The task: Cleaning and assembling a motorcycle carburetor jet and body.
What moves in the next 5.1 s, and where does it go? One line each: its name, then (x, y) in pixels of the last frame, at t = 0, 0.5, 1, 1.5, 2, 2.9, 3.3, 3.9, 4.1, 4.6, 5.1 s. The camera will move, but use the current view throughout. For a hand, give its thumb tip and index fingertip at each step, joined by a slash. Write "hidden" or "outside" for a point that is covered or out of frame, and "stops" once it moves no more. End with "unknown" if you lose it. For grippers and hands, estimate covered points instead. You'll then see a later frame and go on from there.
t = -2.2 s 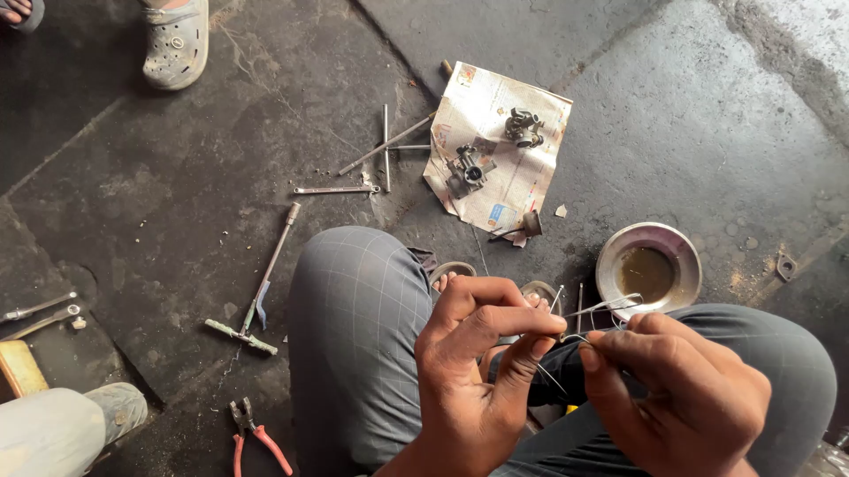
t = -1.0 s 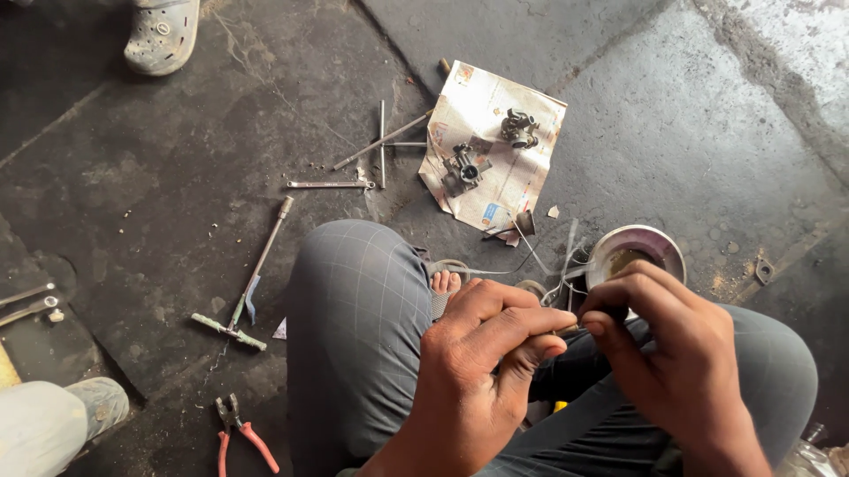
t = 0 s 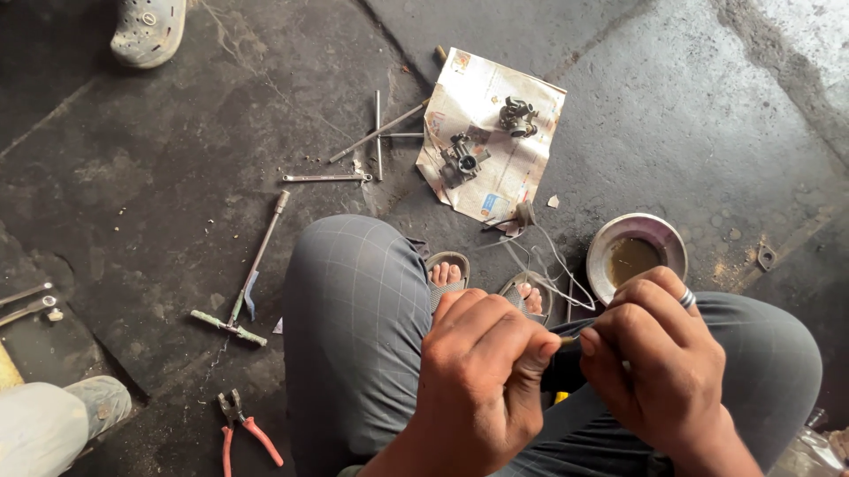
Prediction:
thin bent metal wire: (550, 276) (560, 272) (589, 284) (591, 288) (580, 280) (582, 272) (604, 279) (655, 272) (640, 275) (623, 282) (617, 276)
small brass carburetor jet: (565, 342) (569, 356) hidden hidden hidden hidden hidden (551, 337) (565, 346) (590, 352) (587, 349)
left hand: (560, 331)/(539, 347) (567, 326)/(539, 360) (587, 379)/(571, 366) (527, 359)/(522, 346) (537, 355)/(531, 339) (471, 305)/(495, 334) (514, 322)/(527, 347) (560, 337)/(549, 333) (582, 342)/(567, 331) (600, 352)/(593, 335) (594, 348)/(574, 339)
right hand: (580, 322)/(599, 327) (574, 356)/(596, 362) (598, 369)/(623, 377) (570, 368)/(603, 378) (559, 372)/(588, 372) (530, 366)/(557, 363) (572, 371)/(605, 376) (625, 353)/(639, 360) (616, 358)/(629, 361) (596, 357)/(626, 368) (572, 354)/(593, 348)

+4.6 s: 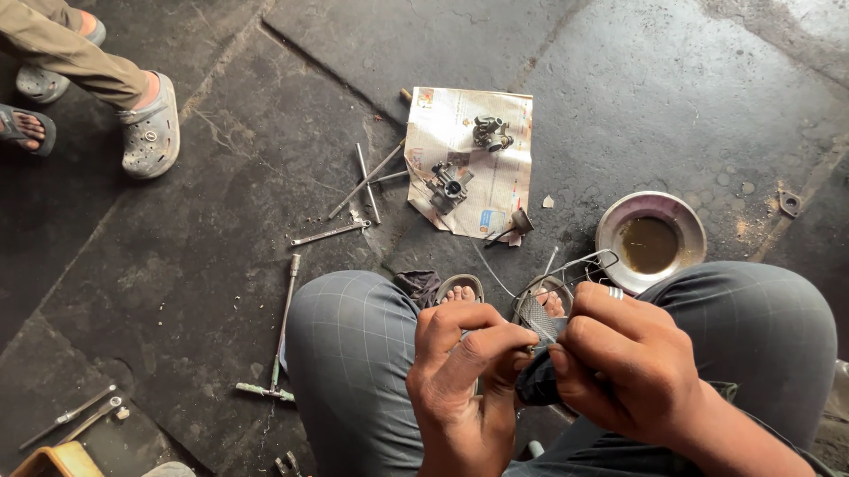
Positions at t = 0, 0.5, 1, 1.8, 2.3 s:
thin bent metal wire: (557, 272) (555, 266) (523, 277) (526, 293) (485, 280)
small brass carburetor jet: (528, 348) (528, 345) (504, 338) hidden hidden
left hand: (536, 347)/(529, 331) (529, 344)/(520, 339) (497, 332)/(497, 344) (516, 345)/(512, 352) (536, 354)/(528, 356)
right hand: (548, 351)/(579, 353) (534, 351)/(548, 342) (519, 359)/(516, 336) (521, 343)/(544, 351) (522, 367)/(546, 331)

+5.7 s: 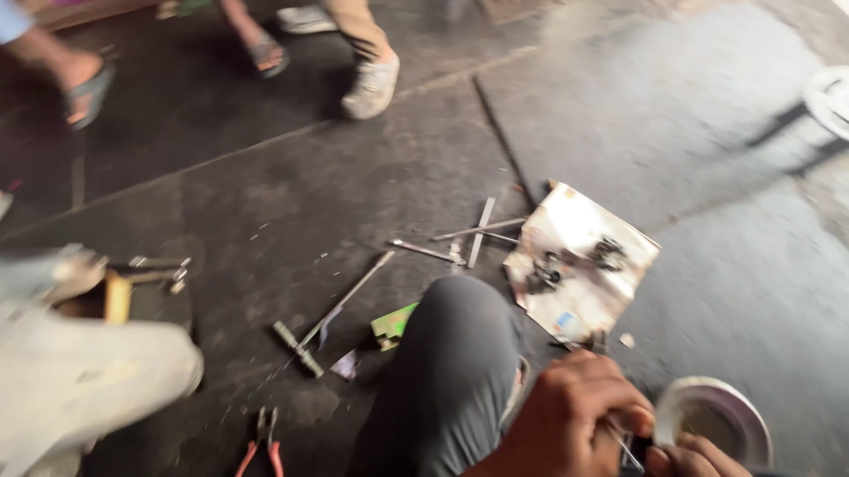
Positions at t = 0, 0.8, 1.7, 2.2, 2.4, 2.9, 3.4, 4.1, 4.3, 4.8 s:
thin bent metal wire: hidden (655, 434) (680, 425) (661, 447) (654, 446) (676, 423) (677, 426) (672, 418) (666, 429) (671, 416)
small brass carburetor jet: hidden (627, 398) (640, 411) (649, 419) (650, 421) (647, 420) (646, 423) (643, 412) stops
left hand: (628, 415)/(633, 424) (618, 379)/(636, 400) (631, 393)/(650, 413) (651, 410)/(662, 420) (653, 411)/(670, 421) (664, 426)/(657, 430) (668, 432)/(649, 438) (653, 417)/(669, 397) (649, 408)/(671, 403) (664, 420)/(662, 387)

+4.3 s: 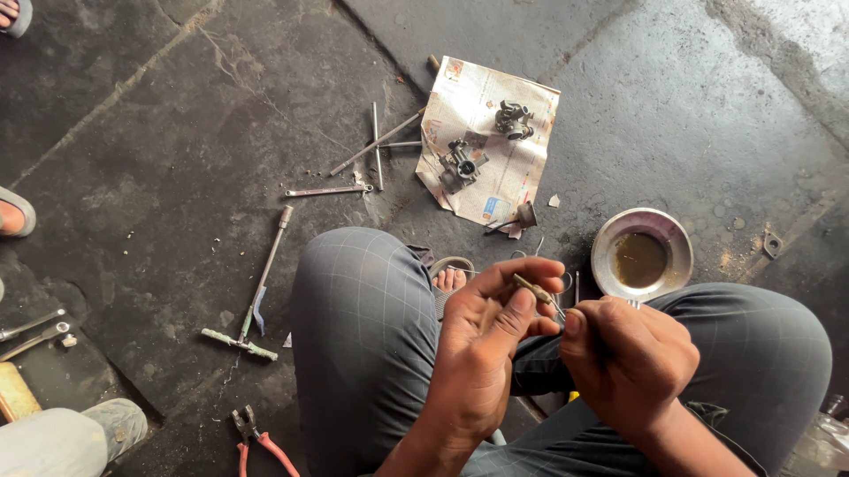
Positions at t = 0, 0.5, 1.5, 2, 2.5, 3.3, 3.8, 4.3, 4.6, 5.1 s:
thin bent metal wire: (560, 294) (561, 281) (543, 310) (548, 268) (565, 278) (550, 281) (565, 276) (556, 280) (542, 277) (551, 299)
small brass carburetor jet: (533, 289) (530, 294) (517, 296) (537, 293) (536, 299) (548, 310) (554, 324) (537, 311) stops
left hand: (531, 288)/(555, 269) (546, 297)/(543, 256) (532, 300)/(529, 266) (533, 290)/(555, 270) (533, 294)/(542, 292) (551, 303)/(554, 302) (553, 310)/(563, 315) (546, 318)/(545, 273) (542, 314)/(540, 290) (540, 310)/(538, 285)
right hand: (569, 309)/(575, 320) (568, 311)/(575, 320) (557, 309)/(553, 323) (567, 300)/(564, 313) (566, 312)/(580, 308) (563, 318)/(584, 306) (569, 317)/(584, 304) (558, 325)/(574, 315) (563, 325)/(568, 315) (573, 326)/(572, 328)

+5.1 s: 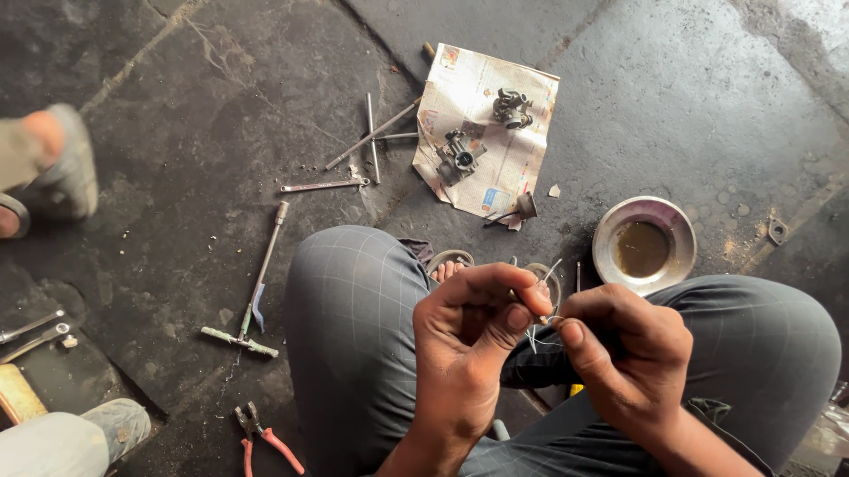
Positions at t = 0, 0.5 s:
thin bent metal wire: (544, 294) (534, 271)

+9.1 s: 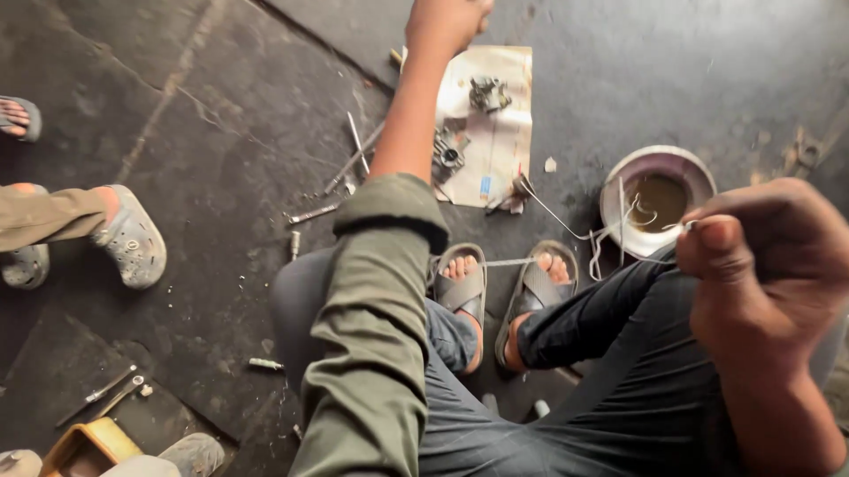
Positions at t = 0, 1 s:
thin bent metal wire: (608, 238) (636, 284)
left hand: (489, 16)/(482, 31) (481, 112)/(465, 78)
right hand: (716, 228)/(710, 235) (765, 374)/(808, 405)

